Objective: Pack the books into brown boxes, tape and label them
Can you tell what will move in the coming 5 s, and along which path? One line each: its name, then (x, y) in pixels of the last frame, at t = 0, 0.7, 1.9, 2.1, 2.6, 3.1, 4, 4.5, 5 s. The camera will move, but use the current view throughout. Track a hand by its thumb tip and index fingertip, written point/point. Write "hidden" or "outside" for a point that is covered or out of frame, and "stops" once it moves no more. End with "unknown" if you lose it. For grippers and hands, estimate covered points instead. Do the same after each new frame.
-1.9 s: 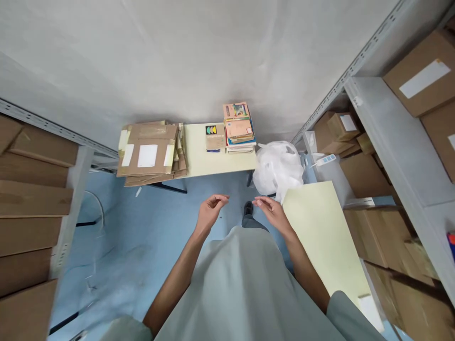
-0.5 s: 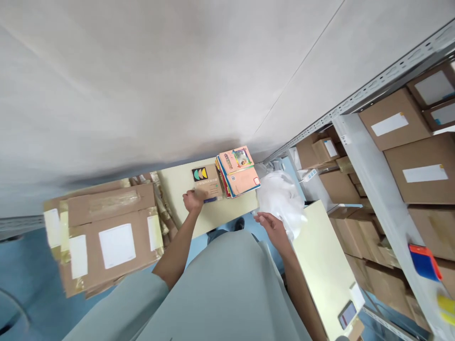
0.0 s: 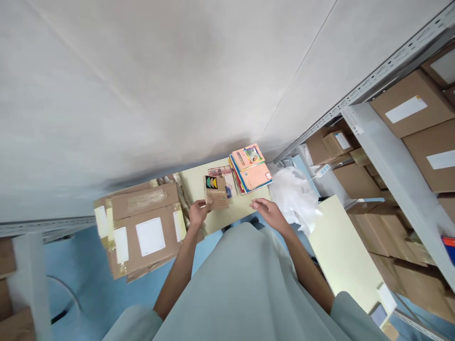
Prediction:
tan book with colorful cover logo: (216, 192) (309, 200) (398, 248) (403, 247) (414, 258) (412, 258) (395, 255) (403, 258) (404, 252)
left hand: (212, 199)/(207, 203) (299, 214)/(287, 205) (413, 258)/(390, 245) (406, 261)/(393, 248) (423, 252)/(400, 244) (434, 259)/(408, 252) (406, 250)/(387, 234) (423, 263)/(408, 252) (422, 259)/(410, 243)
right hand: (252, 204)/(250, 203) (326, 221)/(321, 208) (422, 271)/(407, 258) (423, 267)/(407, 255) (452, 280)/(424, 270) (446, 278)/(418, 264) (440, 282)/(412, 263) (440, 283)/(431, 267) (435, 280)/(433, 267)

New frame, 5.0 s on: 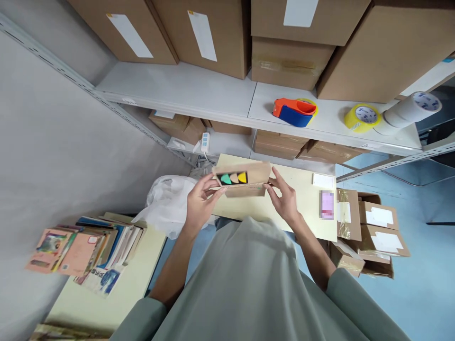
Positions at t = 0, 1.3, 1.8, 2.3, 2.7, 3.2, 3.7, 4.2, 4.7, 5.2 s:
tan book with colorful cover logo: (242, 179) (238, 189) (258, 185) (244, 202) (234, 176) (228, 168) stops
white foam wrapping sheet: hidden hidden hidden hidden hidden (168, 207) (134, 195) (123, 191) (146, 191) (179, 186)
left hand: (228, 188)/(221, 177) (218, 182)/(226, 185) (251, 199)/(261, 198) (232, 204)/(234, 196) (216, 186)/(219, 174) (174, 201)/(175, 201) (113, 188)/(109, 184) (99, 190)/(106, 180) (114, 180)/(117, 182) (146, 169)/(141, 181)
right hand: (266, 185)/(264, 170) (260, 181)/(254, 189) (249, 190)/(247, 189) (249, 200)/(253, 202) (238, 179)/(242, 180) (217, 189)/(224, 189) (143, 210)/(149, 193) (169, 193)/(166, 188) (184, 179)/(197, 182) (223, 175)/(232, 181)

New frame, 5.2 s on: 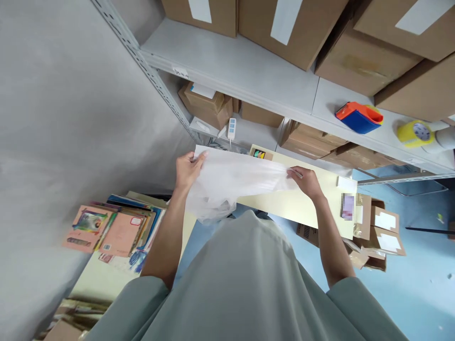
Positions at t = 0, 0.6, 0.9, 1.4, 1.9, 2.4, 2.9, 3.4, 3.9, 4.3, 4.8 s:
tan book with colorful cover logo: (262, 154) (262, 154) (262, 154) (262, 154) (262, 154) (262, 154) (261, 160) (254, 163) (274, 161) (308, 188) (295, 188)
white foam wrapping sheet: (240, 174) (292, 178) (291, 186) (293, 184) (291, 188) (290, 186) (288, 186) (292, 187) (303, 182) stops
left hand: (207, 152)/(200, 164) (261, 164)/(255, 169) (261, 171)/(258, 173) (278, 179)/(271, 173) (280, 190)/(274, 178) (286, 187)/(283, 177) (265, 169)/(259, 162) (255, 167)/(247, 164) (275, 161)/(265, 160) (303, 188)/(294, 187) (289, 189)/(285, 190)
right hand: (287, 169)/(287, 175) (324, 179)/(322, 182) (321, 184)/(320, 187) (304, 184)/(308, 178) (304, 195)/(310, 187) (289, 188)/(290, 180) (309, 196)/(317, 189) (303, 195)/(309, 189) (309, 185)/(306, 179) (321, 191)/(311, 190) (306, 193)/(302, 193)

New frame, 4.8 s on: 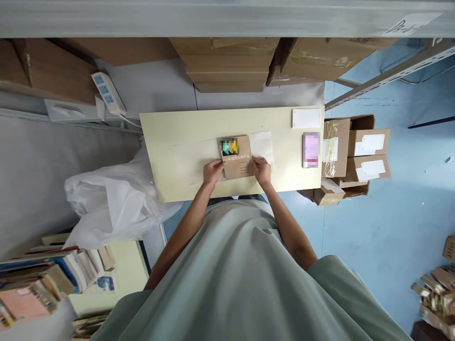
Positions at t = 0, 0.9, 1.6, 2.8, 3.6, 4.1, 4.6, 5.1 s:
tan book with colorful cover logo: (236, 156) (238, 157) (237, 157) (222, 161) (204, 161) (206, 159) (237, 160) (210, 165)
white foam wrapping sheet: (217, 158) (214, 162) (218, 161) (209, 163) (198, 163) (203, 160) (234, 161) (209, 166)
left hand: (228, 162)/(225, 162) (228, 162)/(226, 162) (238, 165)/(227, 161) (228, 176)/(225, 169) (208, 181)/(211, 187) (192, 173)/(193, 158) (228, 172)/(229, 157) (190, 177)/(192, 169)
right hand: (251, 159)/(249, 157) (253, 162)/(254, 164) (250, 151)/(250, 147) (225, 151)/(219, 145) (201, 151)/(199, 142) (218, 168)/(223, 160) (248, 164)/(250, 161) (198, 178)/(198, 169)

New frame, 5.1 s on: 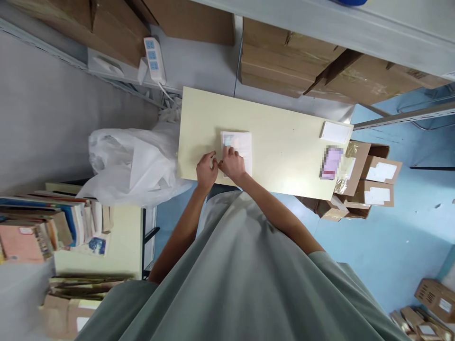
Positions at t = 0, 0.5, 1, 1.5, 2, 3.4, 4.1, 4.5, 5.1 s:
tan book with colorful cover logo: (236, 152) (235, 154) (226, 147) (205, 127) stops
white foam wrapping sheet: (236, 152) (235, 154) (226, 147) (205, 127) stops
brown cardboard box with white labels: (71, 317) (71, 317) (71, 317) (71, 317) (71, 317) outside outside outside outside
left hand: (214, 159)/(217, 152) (223, 165)/(222, 156) (212, 159)/(214, 146) (190, 136)/(194, 123) (185, 169)/(186, 160) (128, 310)/(101, 315) outside outside (120, 288)/(140, 241)
right hand: (222, 161)/(223, 153) (246, 162)/(246, 154) (240, 159)/(240, 149) (220, 140)/(220, 130) (214, 153)/(215, 146) (146, 303)/(141, 286) outside/(108, 322) outside (239, 260)/(245, 235)

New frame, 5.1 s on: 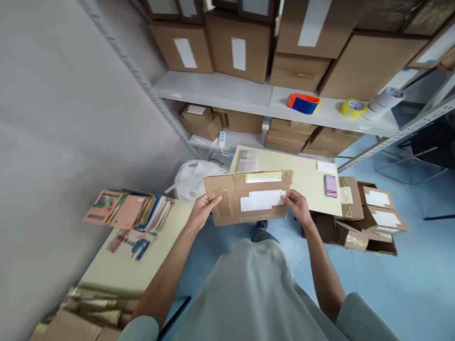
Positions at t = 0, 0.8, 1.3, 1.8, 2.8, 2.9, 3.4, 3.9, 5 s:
brown cardboard box with white labels: (248, 197) (292, 151) (289, 144) (295, 151) (296, 155) (296, 155) (296, 153) (295, 156) (297, 140)
left hand: (222, 196)/(222, 192) (271, 161)/(271, 159) (272, 150)/(271, 155) (280, 157)/(272, 158) (278, 161)/(276, 159) (278, 160)/(276, 160) (278, 157)/(277, 159) (276, 160)/(275, 160) (293, 95)/(296, 94)
right hand: (281, 196)/(281, 193) (307, 172)/(302, 171) (307, 161)/(302, 168) (305, 163)/(305, 168) (306, 165)/(305, 163) (306, 164)/(304, 164) (309, 158)/(306, 163) (307, 158)/(305, 164) (295, 105)/(302, 98)

